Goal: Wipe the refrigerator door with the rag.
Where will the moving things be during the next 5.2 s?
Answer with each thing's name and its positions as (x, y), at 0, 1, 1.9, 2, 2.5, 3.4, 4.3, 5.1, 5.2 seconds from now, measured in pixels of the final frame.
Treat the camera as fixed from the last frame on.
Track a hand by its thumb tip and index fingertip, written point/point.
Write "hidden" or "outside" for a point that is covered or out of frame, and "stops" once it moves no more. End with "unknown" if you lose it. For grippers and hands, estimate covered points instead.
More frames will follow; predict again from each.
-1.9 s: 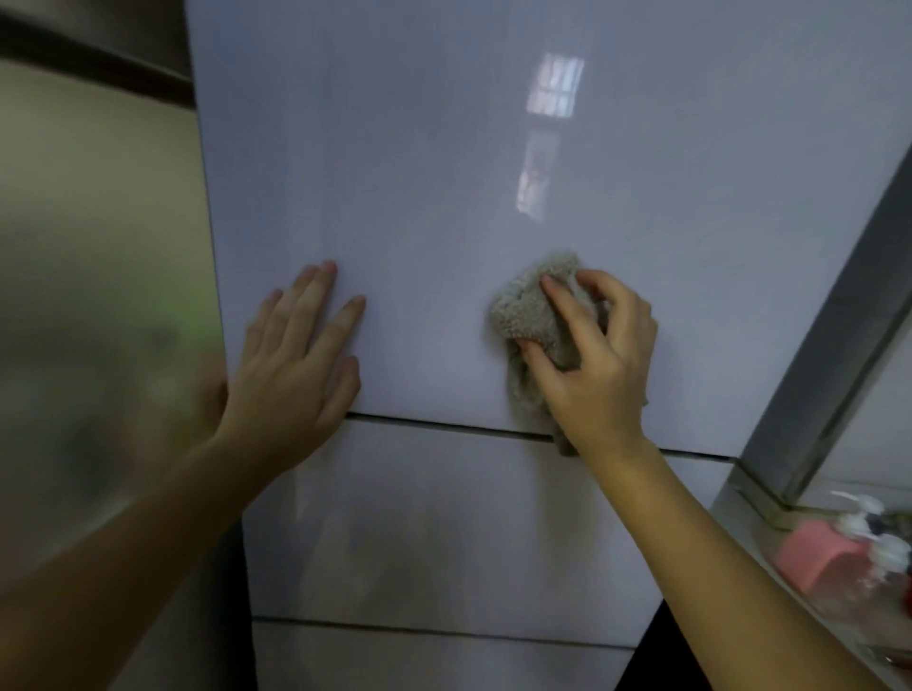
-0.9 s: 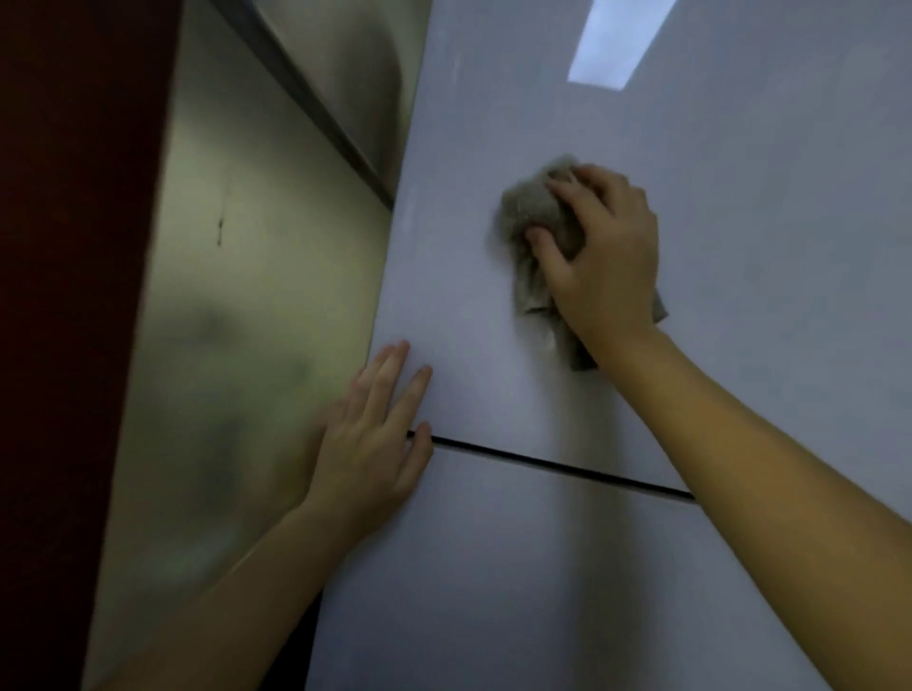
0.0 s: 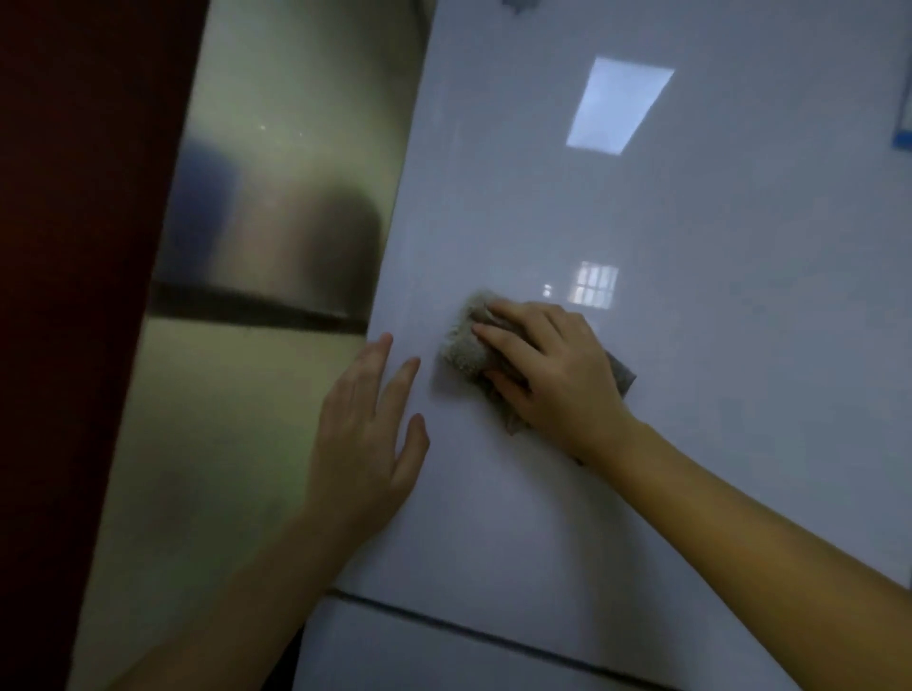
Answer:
gray rag: (492, 353) (583, 129) outside outside (592, 151) (814, 22) (877, 196) (824, 255) (791, 278)
left hand: (415, 415)/(407, 362) (469, 168)/(460, 140) (472, 186)/(464, 137) (472, 186)/(465, 137) (501, 183)/(486, 139) (591, 189)/(572, 140) (632, 209)/(602, 173) (566, 217)/(548, 183) (529, 228)/(508, 197)
right hand: (489, 353)/(489, 321) (582, 150)/(586, 98) (536, 4)/outside outside (605, 168)/(589, 123) (813, 42)/outside (873, 211)/(901, 156) (821, 273)/(827, 224) (785, 300)/(781, 254)

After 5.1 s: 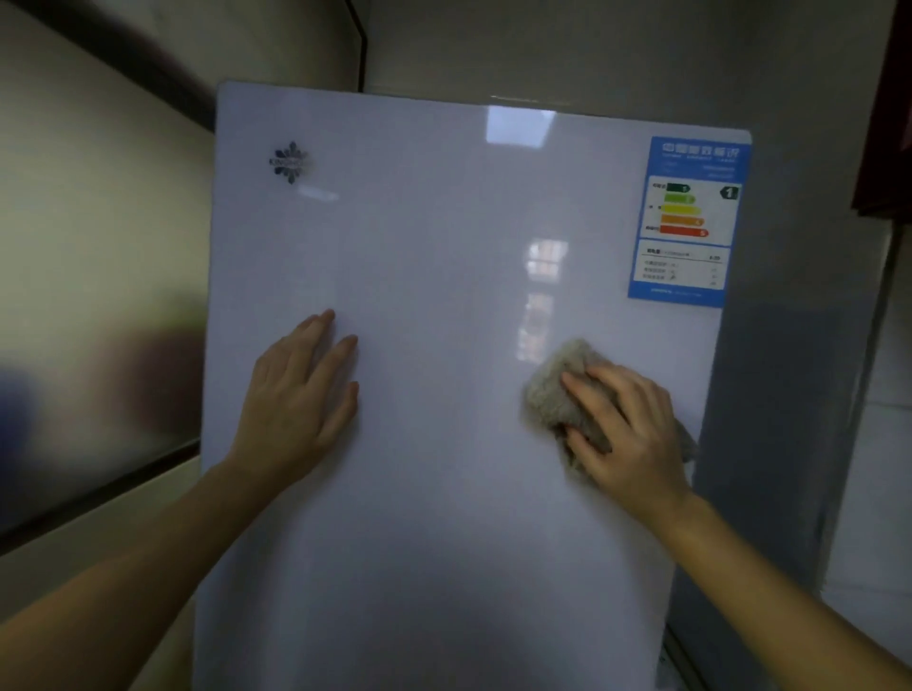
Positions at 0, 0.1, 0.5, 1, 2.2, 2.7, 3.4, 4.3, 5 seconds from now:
gray rag: (573, 399) (549, 418) (466, 326) (317, 450) (213, 516) (332, 498) (461, 473) (507, 438) (531, 407)
left hand: (351, 381)/(342, 338) (321, 391)/(310, 352) (268, 423)/(257, 382) (255, 440)/(246, 395) (194, 626)/(185, 579) (237, 620)/(234, 564) (308, 520)/(297, 468) (385, 464)/(378, 411) (384, 465)/(379, 412)
right hand: (571, 414)/(575, 370) (546, 436)/(541, 396) (461, 338)/(466, 296) (326, 459)/(319, 432) (221, 527)/(207, 500) (342, 511)/(334, 479) (467, 481)/(464, 445) (513, 448)/(510, 411) (519, 420)/(539, 375)

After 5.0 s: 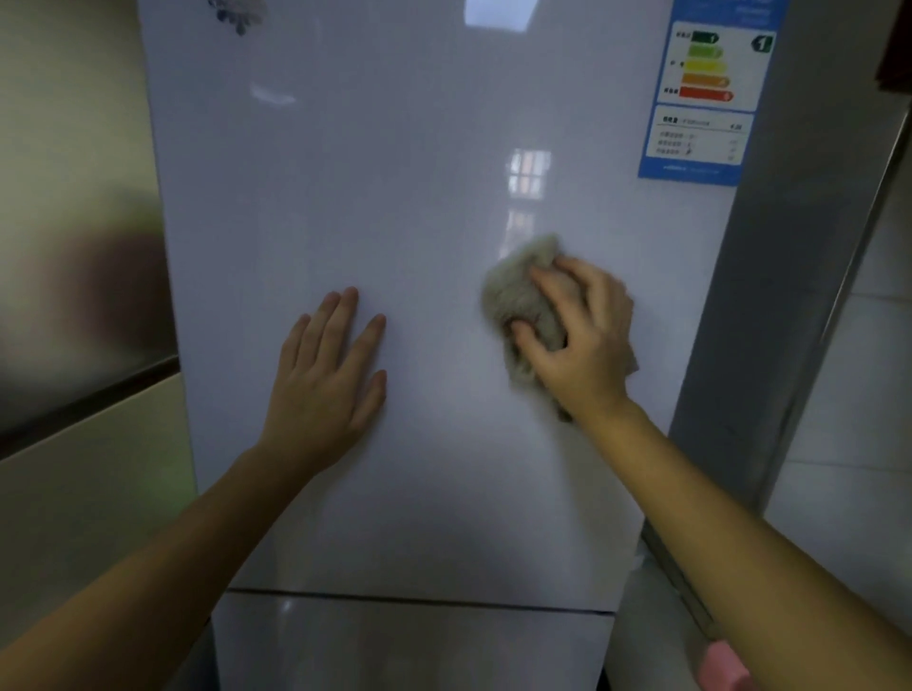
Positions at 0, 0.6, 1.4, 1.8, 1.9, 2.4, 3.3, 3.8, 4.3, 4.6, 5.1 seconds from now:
gray rag: (530, 302) (631, 377) (604, 544) (485, 487) (483, 491) (421, 531) (313, 610) (246, 469) (301, 571) (475, 523) (523, 548)
left hand: (379, 368)/(369, 315) (379, 413)/(376, 360) (366, 490)/(370, 440) (344, 494)/(350, 447) (338, 497)/(343, 449) (291, 543)/(286, 494) (252, 604)/(241, 564) (240, 613)/(230, 575) (237, 614)/(227, 573) (322, 568)/(320, 527) (355, 566)/(353, 517)
right hand: (517, 317)/(539, 267) (612, 372)/(657, 349) (597, 530)/(639, 532) (471, 491)/(510, 460) (475, 498)/(505, 463) (417, 538)/(416, 509) (313, 623)/(297, 601) (246, 485)/(239, 440) (311, 584)/(290, 560) (473, 537)/(482, 499) (517, 551)/(533, 515)

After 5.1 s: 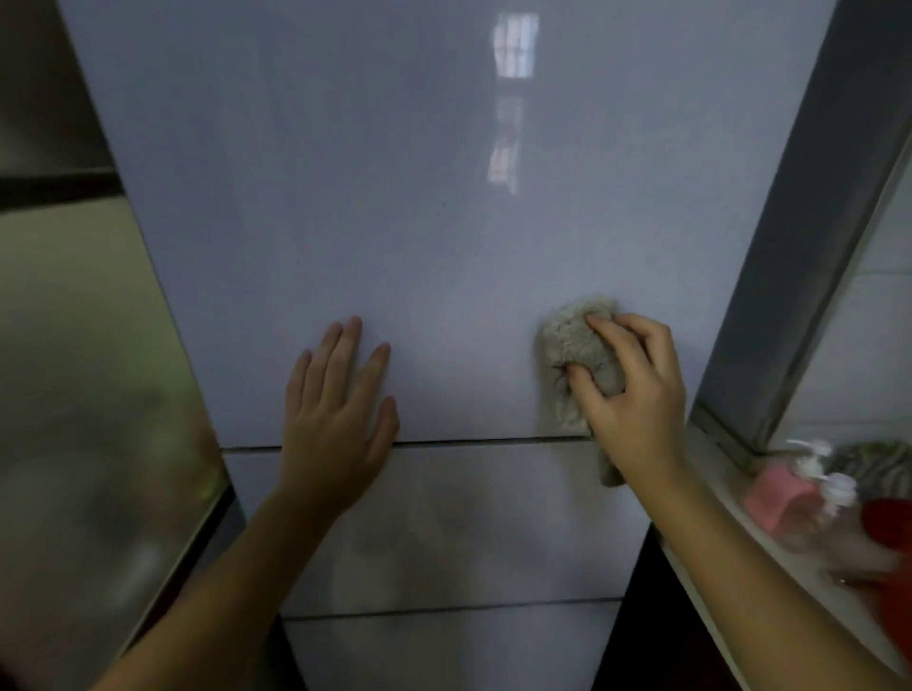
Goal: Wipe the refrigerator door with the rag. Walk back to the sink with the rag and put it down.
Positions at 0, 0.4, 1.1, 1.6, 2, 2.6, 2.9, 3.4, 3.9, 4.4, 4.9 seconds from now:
gray rag: (584, 359) outside hidden hidden hidden hidden hidden hidden hidden hidden hidden
left hand: (387, 396)/(377, 346) outside outside outside unknown
right hand: (577, 364)/(595, 321) outside/(635, 662) outside unknown

